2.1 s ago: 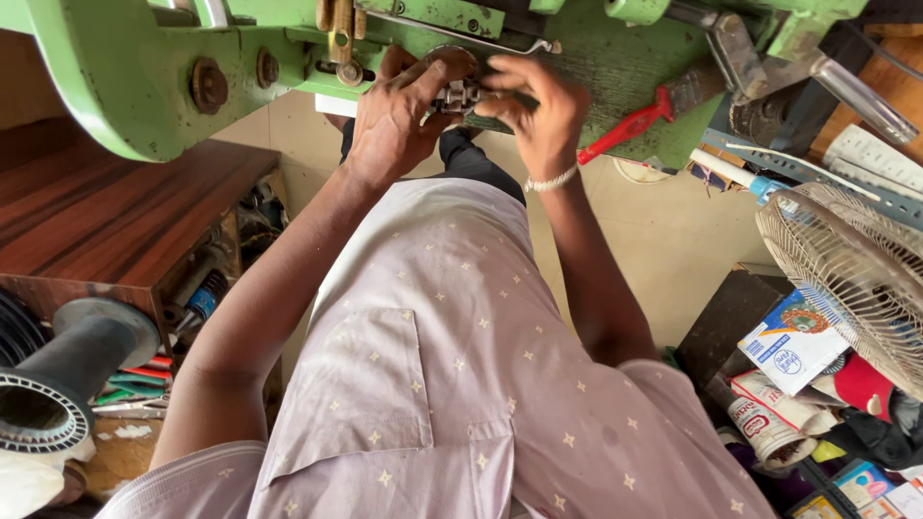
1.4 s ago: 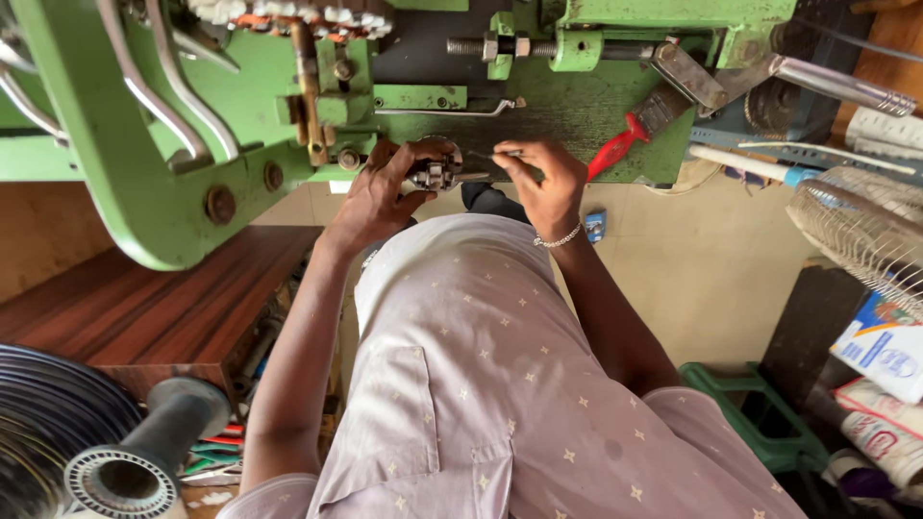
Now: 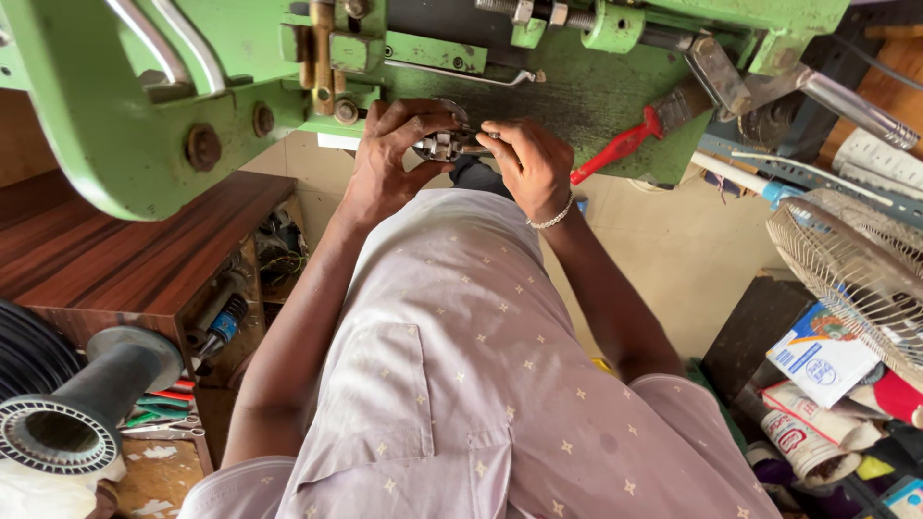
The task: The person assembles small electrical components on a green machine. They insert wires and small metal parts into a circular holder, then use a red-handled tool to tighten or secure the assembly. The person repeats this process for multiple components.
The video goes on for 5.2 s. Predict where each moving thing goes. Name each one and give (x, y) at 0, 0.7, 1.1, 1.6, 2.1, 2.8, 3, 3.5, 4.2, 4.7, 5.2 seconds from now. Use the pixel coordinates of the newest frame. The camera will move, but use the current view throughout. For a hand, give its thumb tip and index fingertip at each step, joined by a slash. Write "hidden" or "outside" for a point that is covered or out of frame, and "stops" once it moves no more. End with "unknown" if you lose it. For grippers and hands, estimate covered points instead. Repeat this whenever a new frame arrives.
hex key: (479, 134) (488, 115) (527, 108) (481, 130) (485, 128) (486, 121) (528, 87) (480, 175) (471, 178) (474, 169) (470, 132)
left hand: (450, 172)/(451, 123) (449, 176)/(457, 140) (448, 175)/(454, 126) (451, 174)/(456, 124) (450, 174)/(462, 127) (445, 181)/(453, 138) (443, 179)/(456, 134) (447, 164)/(436, 113) (447, 155)/(440, 107) (446, 150)/(441, 106) (440, 153)/(439, 112)
right hand: (482, 135)/(493, 126) (490, 96)/(493, 110) (514, 109)/(519, 105) (486, 133)/(494, 125) (481, 124)/(488, 114) (503, 134)/(494, 119) (505, 142)/(504, 134) (478, 145)/(470, 153) (461, 152)/(461, 142) (466, 191)/(474, 126) (457, 138)/(476, 120)

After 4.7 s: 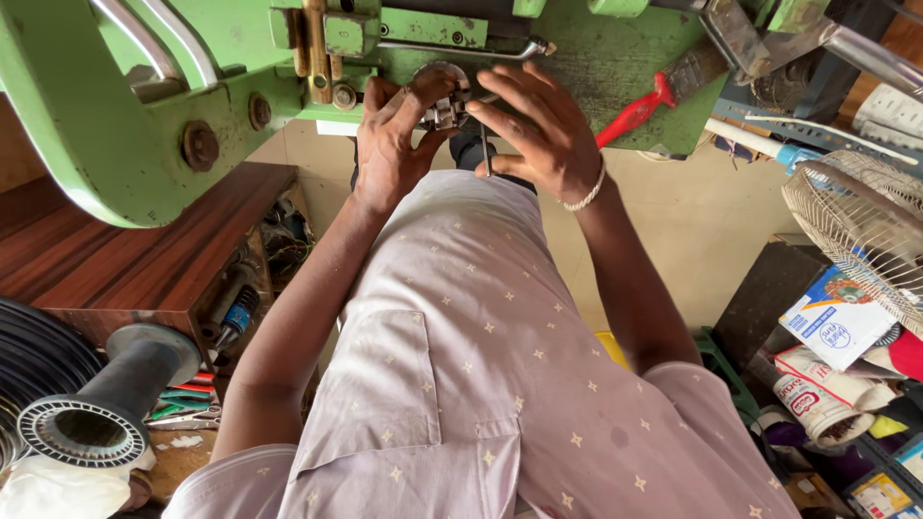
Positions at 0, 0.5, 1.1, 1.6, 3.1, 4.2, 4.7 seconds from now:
hex key: (485, 148) (478, 110) (488, 152) (478, 153) (490, 164) (477, 150) hidden
left hand: (454, 130)/(447, 84) (448, 134)/(445, 91) (453, 176)/(438, 129) (456, 162)/(455, 141) (452, 135)/(454, 89) (451, 145)/(442, 99) (445, 143)/(438, 97)
right hand: (477, 172)/(483, 102) (465, 117)/(485, 97) (521, 156)/(521, 146) (489, 176)/(485, 169) (475, 192)/(490, 135) (463, 171)/(486, 152) (492, 151)/(509, 153)

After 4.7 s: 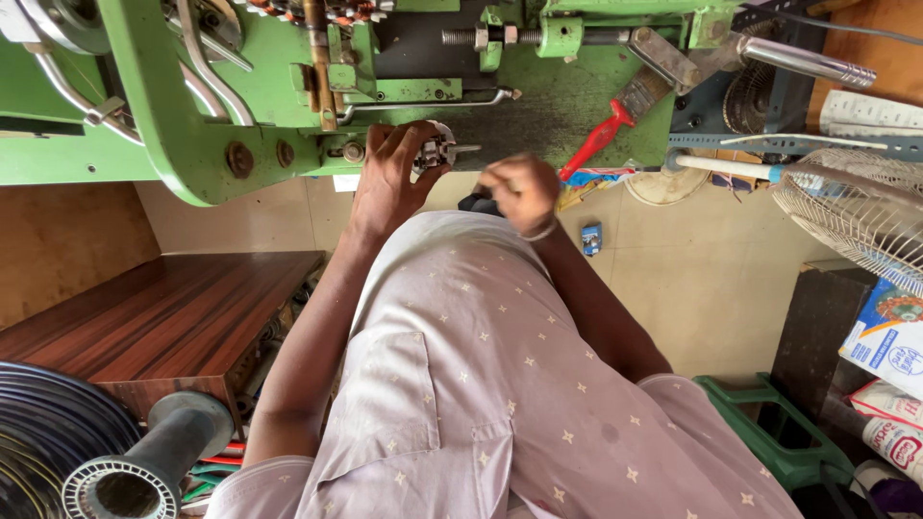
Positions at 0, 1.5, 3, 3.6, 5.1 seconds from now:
metal winding die with round base: (434, 148) (395, 139) (404, 133) (429, 108) outside
hex key: hidden (472, 170) (497, 152) hidden hidden
left hand: (443, 171)/(433, 131) outside (411, 158)/(394, 109) (385, 135)/(394, 90) (173, 276)/(205, 256)
right hand: (483, 173)/(498, 172) (487, 163)/(486, 157) (510, 150)/(502, 147) (493, 145)/(459, 57) outside

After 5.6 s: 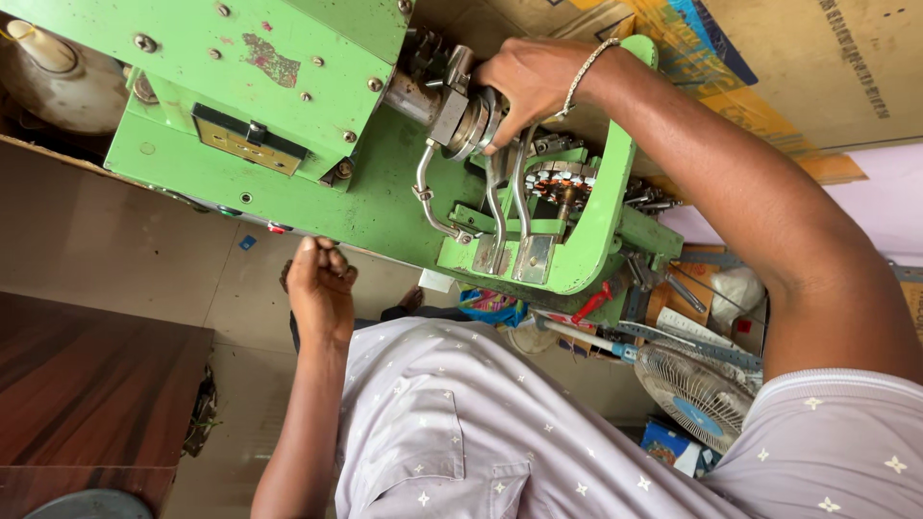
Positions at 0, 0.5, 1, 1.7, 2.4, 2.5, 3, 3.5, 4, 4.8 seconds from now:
metal winding die with round base: (487, 121) (535, 126) (482, 122) (512, 162) (512, 162) (512, 162) (512, 162) (517, 180) (514, 188) (511, 162)
copper-wound fan stator: (560, 180) (560, 180) (560, 180) (584, 181) (550, 194) (550, 194) (545, 200) (555, 202) (545, 203) (557, 155)
left hand: (306, 240)/(325, 246) (475, 169)/(482, 170) (474, 163)/(476, 157) (519, 178)/(516, 152) (512, 200)/(494, 187) (511, 203)/(491, 191) (493, 208)/(483, 187) (403, 209)/(433, 170) (372, 227)/(409, 170) (365, 195)/(409, 153)
right hand: (497, 155)/(519, 98) (621, 200)/(630, 145) (658, 224)/(656, 210) (616, 205)/(627, 171) (567, 204)/(583, 179) (565, 207)/(584, 176) (560, 208)/(572, 182) (564, 209)/(578, 184) (557, 218)/(572, 195) (712, 278)/(707, 274)

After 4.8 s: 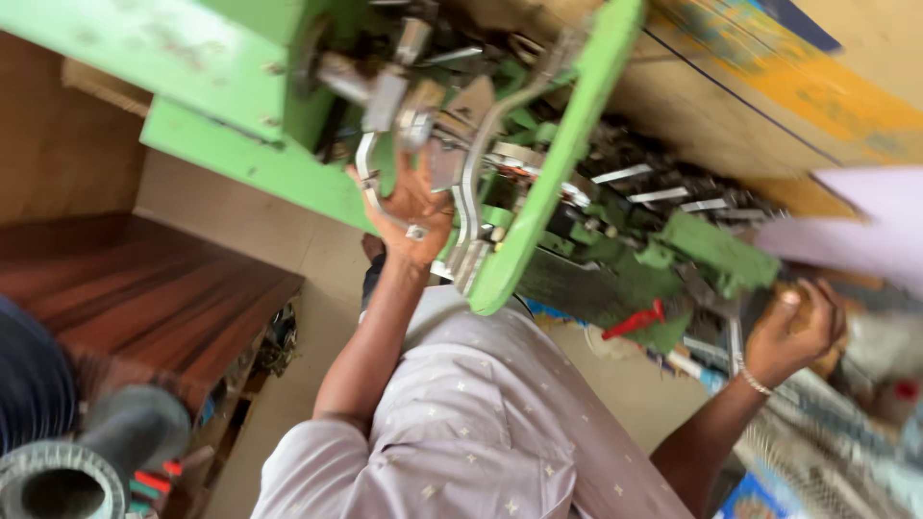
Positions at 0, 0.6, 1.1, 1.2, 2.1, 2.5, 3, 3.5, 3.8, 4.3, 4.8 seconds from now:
metal winding die with round base: (450, 130) (486, 98) stops
chrome lever handle: (734, 343) (740, 323) (742, 309) (756, 316) (783, 324) (757, 323) (745, 335) (733, 347) (764, 333) (760, 332) (730, 333)
left hand: (348, 174)/(400, 133) (377, 136)/(401, 134) (632, 224)/(671, 194) (638, 197)/(686, 168) (640, 192)/(686, 174) (630, 196)/(661, 182) (626, 201)/(628, 196) (599, 235)/(629, 205) (612, 229)/(645, 188) (614, 285)/(636, 282) (465, 269)/(485, 248)
right hand: (786, 272)/(792, 267) (740, 344)/(704, 343) (708, 325)/(702, 331) (718, 329)/(716, 335) (753, 338)/(748, 351) (727, 344)/(720, 350) (715, 313)/(709, 310) (717, 332)/(702, 315) (713, 348)/(710, 350) (714, 350)/(709, 344) (719, 363)/(705, 344)

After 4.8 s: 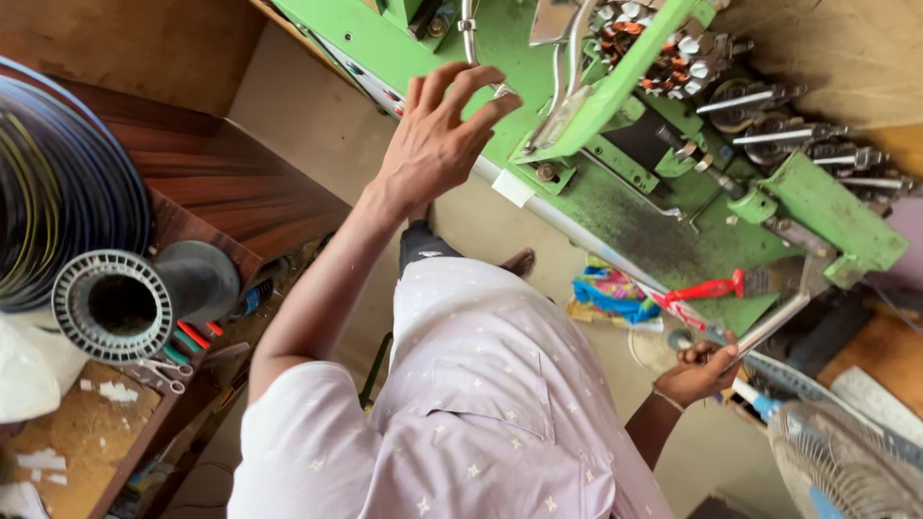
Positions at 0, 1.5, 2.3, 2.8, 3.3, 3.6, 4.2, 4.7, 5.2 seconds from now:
hex key: hidden (505, 188) hidden hidden hidden (736, 12) (667, 74) (582, 102) (562, 117)
chrome lever handle: (767, 326) (762, 303) stops
left hand: (489, 130)/(515, 103) (463, 234)/(491, 240) (559, 32)/(567, 25) (591, 56)/(594, 53) (546, 48)/(565, 29) outside (513, 34)/outside (515, 96)/(543, 25) (514, 79)/(547, 16)
right hand: (742, 356)/(733, 336) (540, 201)/(524, 181) outside (588, 46)/(591, 16) (679, 29)/(684, 27) (777, 10)/(773, 21) (707, 64)/(700, 74) (603, 109)/(598, 114) (590, 117)/(585, 119)

